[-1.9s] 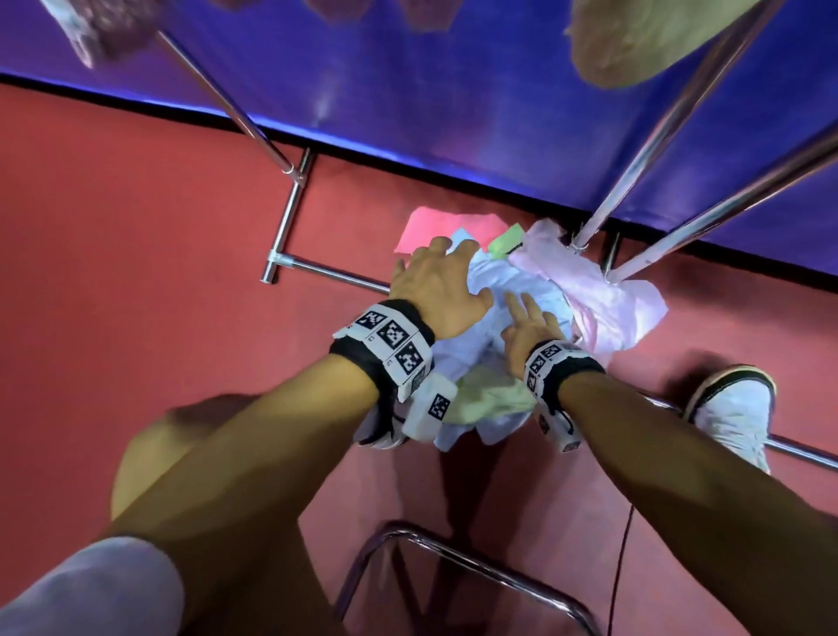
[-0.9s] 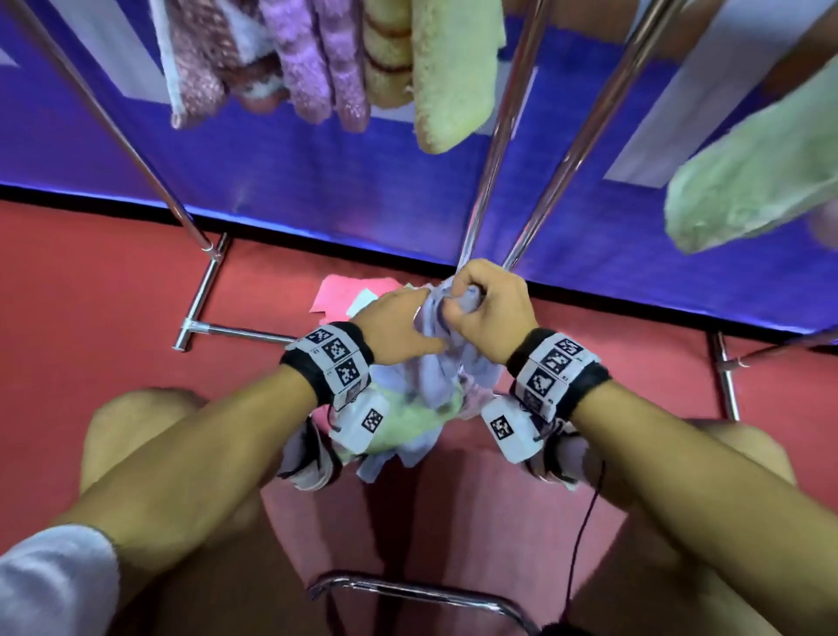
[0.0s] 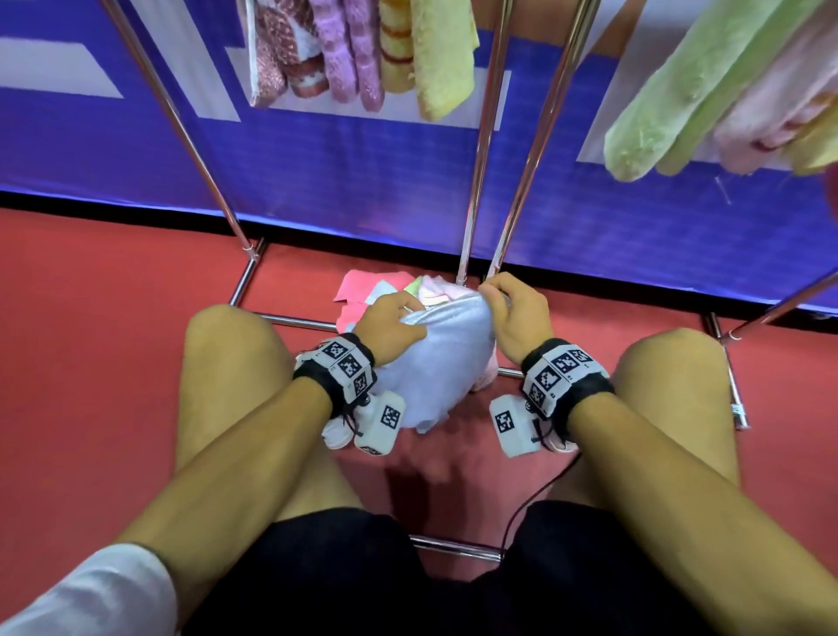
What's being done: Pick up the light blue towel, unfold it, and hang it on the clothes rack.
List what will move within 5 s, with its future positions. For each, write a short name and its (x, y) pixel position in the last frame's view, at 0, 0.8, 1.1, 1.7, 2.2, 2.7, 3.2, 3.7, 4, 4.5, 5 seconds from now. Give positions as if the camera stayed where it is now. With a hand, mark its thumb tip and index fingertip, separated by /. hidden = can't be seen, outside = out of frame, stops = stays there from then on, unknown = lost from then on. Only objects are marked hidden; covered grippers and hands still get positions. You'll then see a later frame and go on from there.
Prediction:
light blue towel: (439, 357) (435, 355) (436, 388) (446, 376) (415, 338) (425, 344) (433, 370) (433, 374) (434, 375) (435, 377) (438, 360)
left hand: (429, 333)/(426, 316) (410, 297)/(418, 293) (457, 340)/(458, 341) (452, 328)/(435, 339) (332, 245)/(339, 256) (373, 284)/(371, 307) (447, 320)/(444, 314) (448, 320)/(451, 315) (446, 317)/(456, 313) (466, 327)/(453, 328) (436, 298)/(441, 296)
right hand: (487, 288)/(481, 299) (481, 316)/(485, 314) (439, 361)/(437, 317) (453, 327)/(465, 331) (480, 354)/(496, 359) (492, 320)/(489, 300) (469, 347)/(450, 328) (453, 324)/(460, 332) (455, 321)/(465, 333) (453, 323)/(469, 339) (474, 342)/(493, 341)

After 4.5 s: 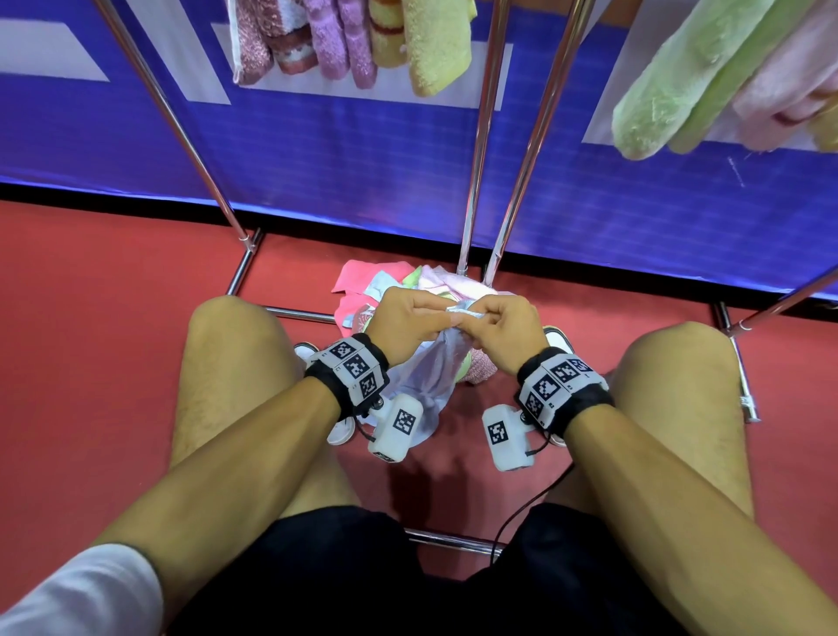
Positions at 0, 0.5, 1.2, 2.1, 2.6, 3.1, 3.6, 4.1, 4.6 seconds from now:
light blue towel: (432, 370) (435, 352) (435, 340) (442, 358) (444, 364) (443, 368) (442, 370) (440, 373) (442, 361)
left hand: (464, 317)/(451, 319) (433, 287)/(439, 285) (386, 267)/(395, 263) (441, 300)/(441, 296) (450, 315)/(459, 302) (455, 317)/(459, 309) (449, 315)/(460, 310) (460, 334)/(456, 317) (449, 314)/(450, 295)
right hand: (452, 314)/(468, 331) (473, 333)/(494, 332) (495, 295)/(511, 288) (479, 317)/(467, 312) (467, 313)/(460, 308) (463, 317)/(459, 313) (461, 321)/(464, 320) (459, 322)/(467, 320) (475, 327)/(470, 292)

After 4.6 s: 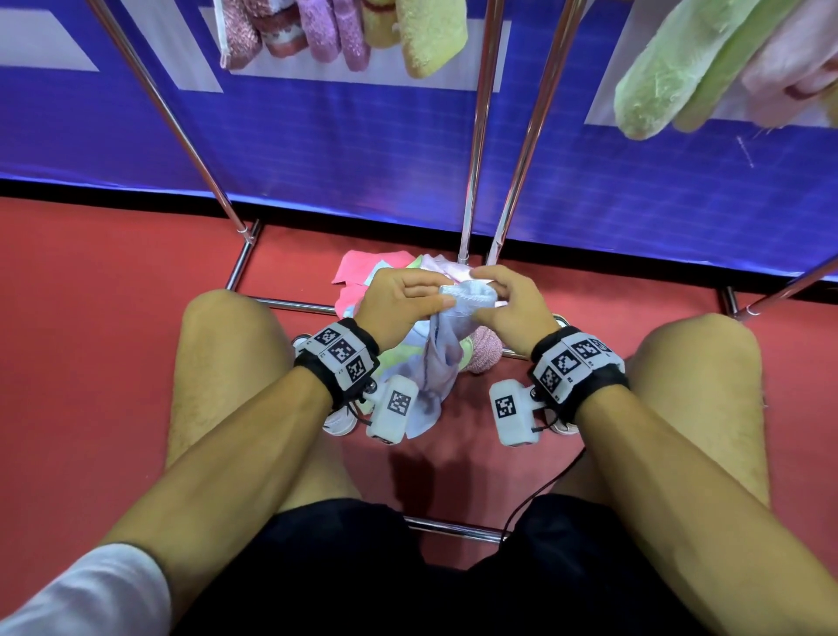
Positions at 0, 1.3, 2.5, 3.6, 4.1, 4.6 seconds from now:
light blue towel: (441, 351) (485, 161) outside outside hidden hidden
left hand: (448, 304)/(448, 284) outside unknown
right hand: (475, 317)/(469, 281) outside unknown

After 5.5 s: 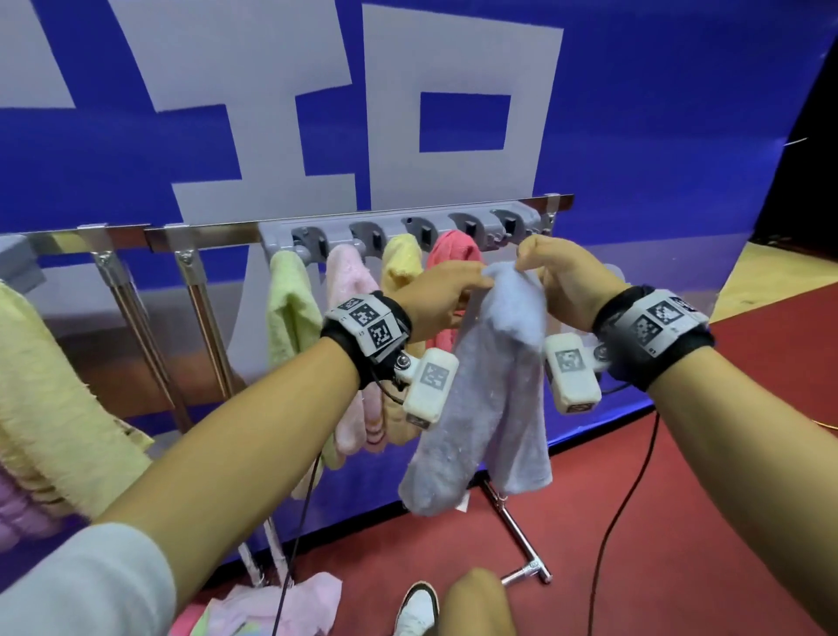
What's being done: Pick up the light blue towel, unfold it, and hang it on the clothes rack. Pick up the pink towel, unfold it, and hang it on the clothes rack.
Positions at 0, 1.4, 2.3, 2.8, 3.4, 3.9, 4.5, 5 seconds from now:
light blue towel: (500, 367) (547, 280) (520, 321) (513, 320) (475, 362) (475, 362) (475, 362) hidden
left hand: (490, 287)/(497, 287) (495, 264)/(497, 219) (503, 283)/(508, 235) (466, 265)/(477, 225) (429, 293)/(437, 253) (187, 373)/(183, 308) (113, 601)/(119, 529) (161, 622)/(157, 577)
right hand: (512, 266)/(527, 263) (527, 215)/(538, 201) (513, 274)/(496, 238) (519, 253)/(498, 230) (442, 265)/(425, 223) (208, 362)/(216, 287) (151, 582)/(152, 508) (203, 623)/(214, 585)

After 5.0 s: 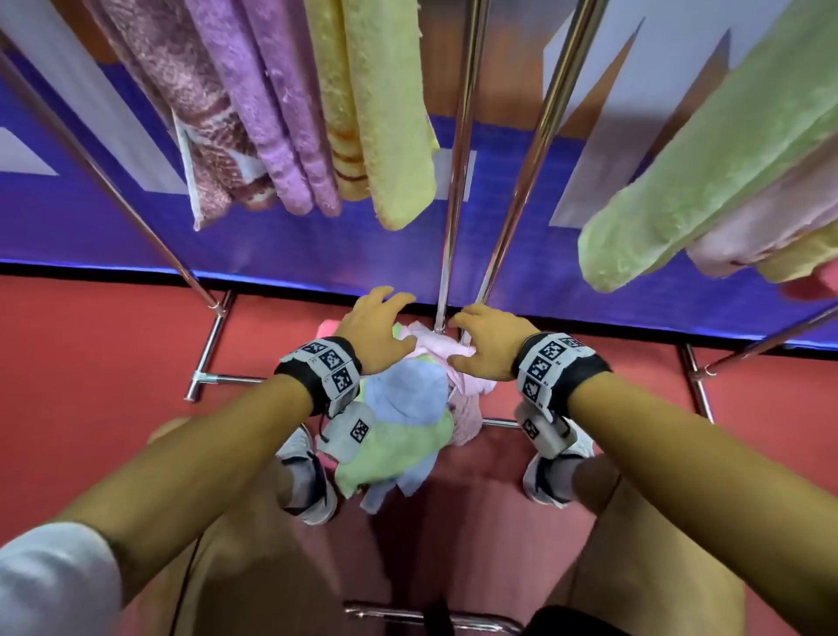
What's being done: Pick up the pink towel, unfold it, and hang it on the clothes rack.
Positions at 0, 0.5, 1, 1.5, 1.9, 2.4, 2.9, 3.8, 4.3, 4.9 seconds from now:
pale pink striped towel: (448, 354) (448, 354) (451, 359) (444, 358) (458, 376) (421, 391) (428, 408) (423, 398) (444, 454) (427, 420)
left hand: (414, 340)/(408, 299) (412, 320)/(401, 307) (415, 314)/(407, 309) (423, 326)/(415, 322) (444, 366)/(440, 332) (412, 366)/(393, 374) (401, 384)/(396, 405) (380, 367)/(376, 371) (453, 447)/(465, 436) (427, 395)/(421, 403)
right hand: (452, 361)/(457, 330) (456, 369)/(462, 355) (443, 373)/(450, 363) (460, 359)/(464, 362) (446, 341)/(451, 322) (457, 381)/(441, 377) (431, 416)/(438, 402) (486, 428)/(480, 434) (436, 437)/(449, 434) (458, 425)/(462, 421)

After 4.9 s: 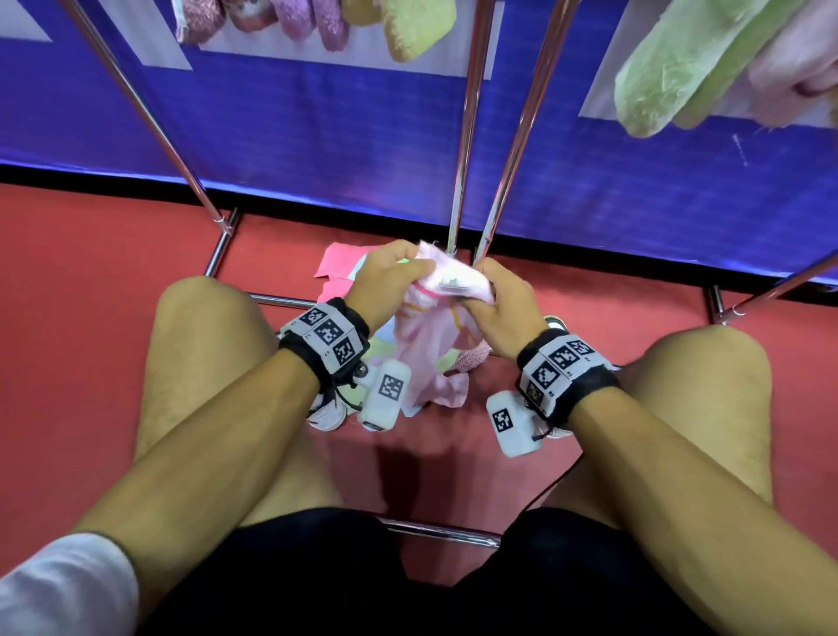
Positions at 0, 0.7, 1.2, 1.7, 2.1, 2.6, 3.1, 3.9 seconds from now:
pale pink striped towel: (432, 334) (433, 328) (420, 332) (446, 349) (441, 354) (437, 354) (439, 351) (439, 346)
left hand: (433, 265)/(426, 270) (368, 223)/(363, 232) (351, 251)/(354, 249) (444, 297)/(450, 278) (447, 299)/(456, 281) (449, 287)/(463, 283) (442, 290)/(465, 285) (441, 279)/(449, 272)
right hand: (464, 302)/(469, 295) (487, 315)/(506, 317) (500, 293)/(498, 283) (480, 303)/(461, 284) (450, 305)/(461, 302) (452, 288)/(469, 301) (456, 287)/(472, 298) (482, 302)/(479, 305)

